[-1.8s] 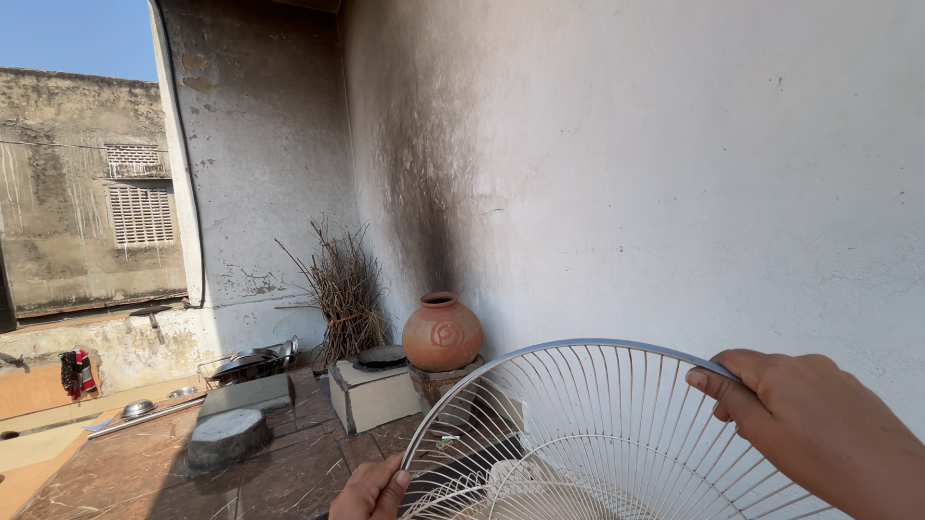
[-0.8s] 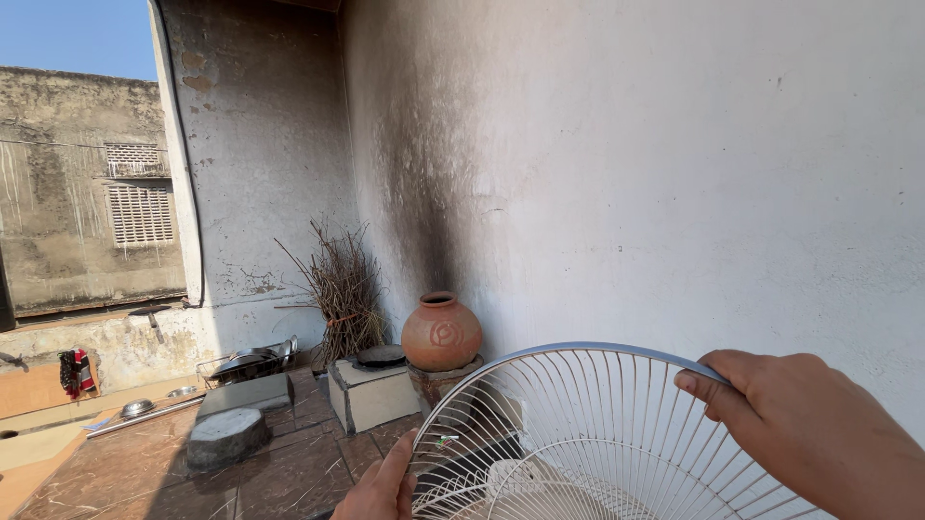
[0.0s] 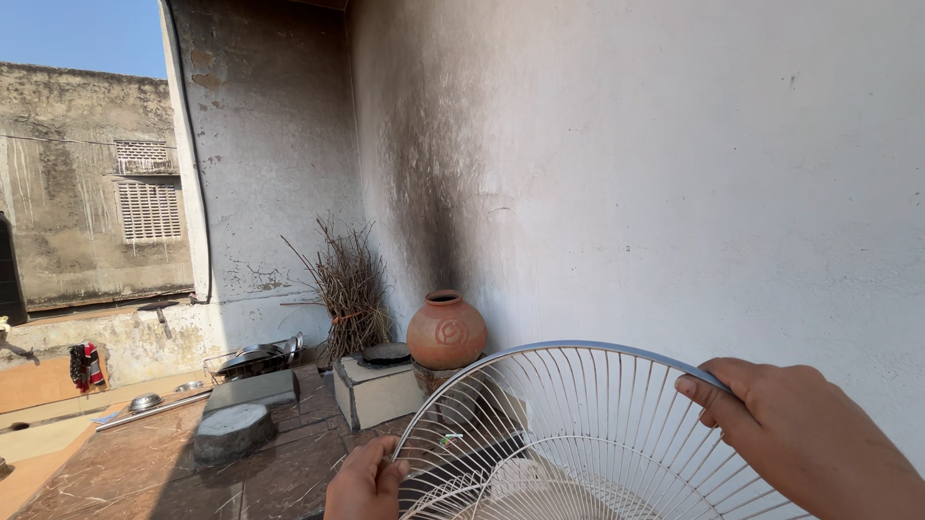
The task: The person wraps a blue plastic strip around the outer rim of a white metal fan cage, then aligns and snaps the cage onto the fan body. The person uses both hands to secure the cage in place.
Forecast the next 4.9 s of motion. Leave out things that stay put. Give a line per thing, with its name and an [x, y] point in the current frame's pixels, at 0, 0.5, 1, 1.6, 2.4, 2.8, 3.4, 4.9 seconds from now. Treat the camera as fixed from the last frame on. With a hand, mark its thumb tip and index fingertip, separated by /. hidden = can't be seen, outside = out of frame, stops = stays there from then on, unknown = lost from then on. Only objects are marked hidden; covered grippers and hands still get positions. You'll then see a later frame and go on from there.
white wire fan cage with blue-grey rim: [584, 451] [579, 449] [576, 447] [570, 467] [589, 475] [600, 483] [602, 479] [632, 456]
left hand: [400, 467]/[397, 447] [402, 464]/[395, 450] [391, 459]/[386, 451] [473, 444]/[475, 420] [472, 450]/[464, 429] [466, 464]/[467, 439] [453, 471]/[445, 441] [430, 498]/[423, 499]
right hand: [688, 384]/[728, 430] [685, 385]/[724, 431] [681, 390]/[710, 429] [622, 436]/[657, 439] [659, 413]/[698, 439] [657, 414]/[705, 447] [668, 409]/[718, 444] [739, 362]/[791, 398]

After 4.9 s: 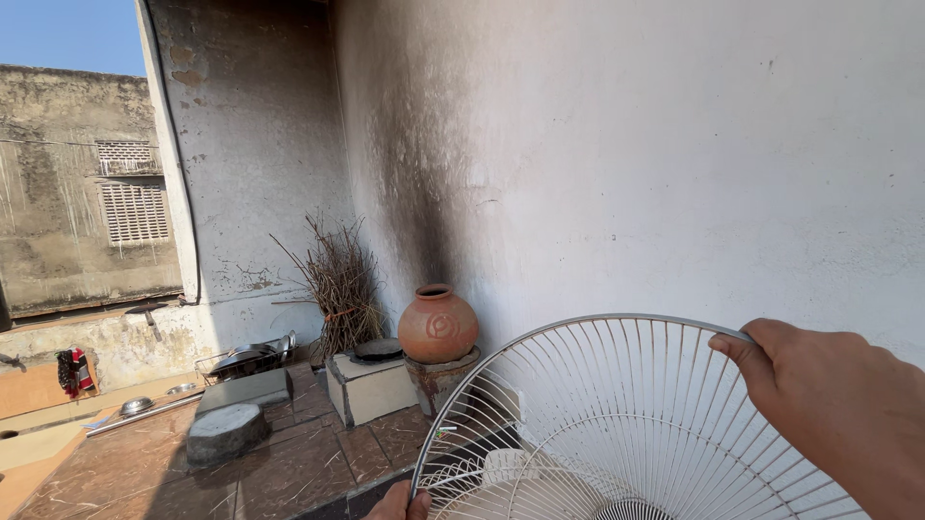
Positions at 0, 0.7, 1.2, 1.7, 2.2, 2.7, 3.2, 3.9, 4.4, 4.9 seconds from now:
white wire fan cage with blue-grey rim: [622, 441] [621, 437] [623, 441] [614, 441] [601, 435] [588, 441] [583, 448] [565, 456] [560, 437] [561, 415]
left hand: [424, 490]/[418, 491] [417, 476]/[413, 476] [424, 476]/[417, 460] [427, 485]/[411, 447] [438, 466]/[426, 432] [437, 450]/[428, 432] [448, 465]/[438, 424] [472, 445]/[458, 420] [427, 423]/[415, 410] [385, 412]/[374, 406]
right hand: [722, 343]/[772, 377] [720, 344]/[772, 380] [714, 348]/[767, 388] [698, 354]/[754, 395] [680, 359]/[733, 385] [658, 372]/[710, 388] [651, 381]/[683, 385] [615, 413]/[635, 404] [655, 376]/[663, 383] [707, 362]/[723, 385]

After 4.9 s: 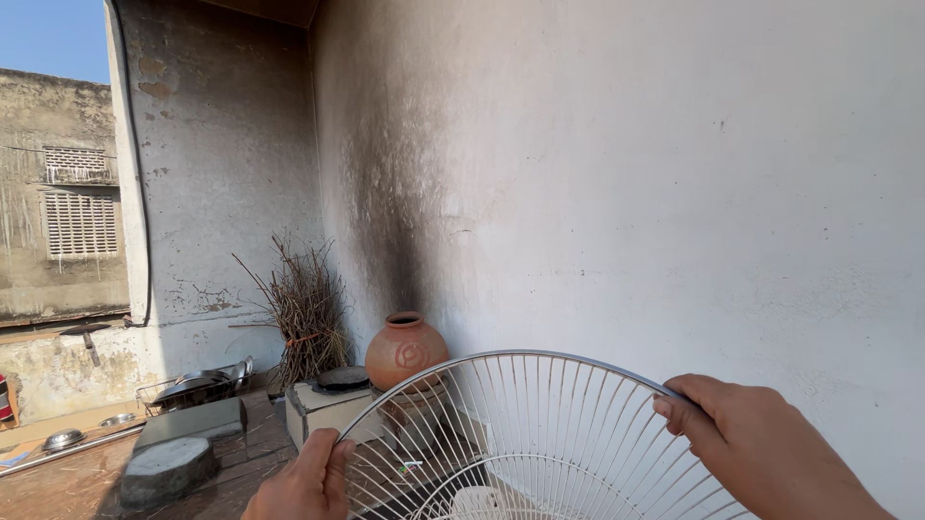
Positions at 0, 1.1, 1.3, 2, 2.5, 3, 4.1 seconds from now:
white wire fan cage with blue-grey rim: [523, 455] [500, 442] [474, 426] [491, 425] [485, 428] [466, 430] [480, 426]
left hand: [346, 449]/[334, 443] [323, 420]/[304, 414] [277, 412]/[258, 413] [299, 412]/[286, 404] [295, 411]/[280, 403] [273, 413]/[260, 410] [278, 409]/[262, 411]
right hand: [661, 405]/[676, 427] [666, 418]/[685, 449] [665, 421]/[666, 444] [676, 440]/[680, 466] [673, 441]/[667, 465] [661, 445]/[668, 483] [692, 451]/[705, 501]

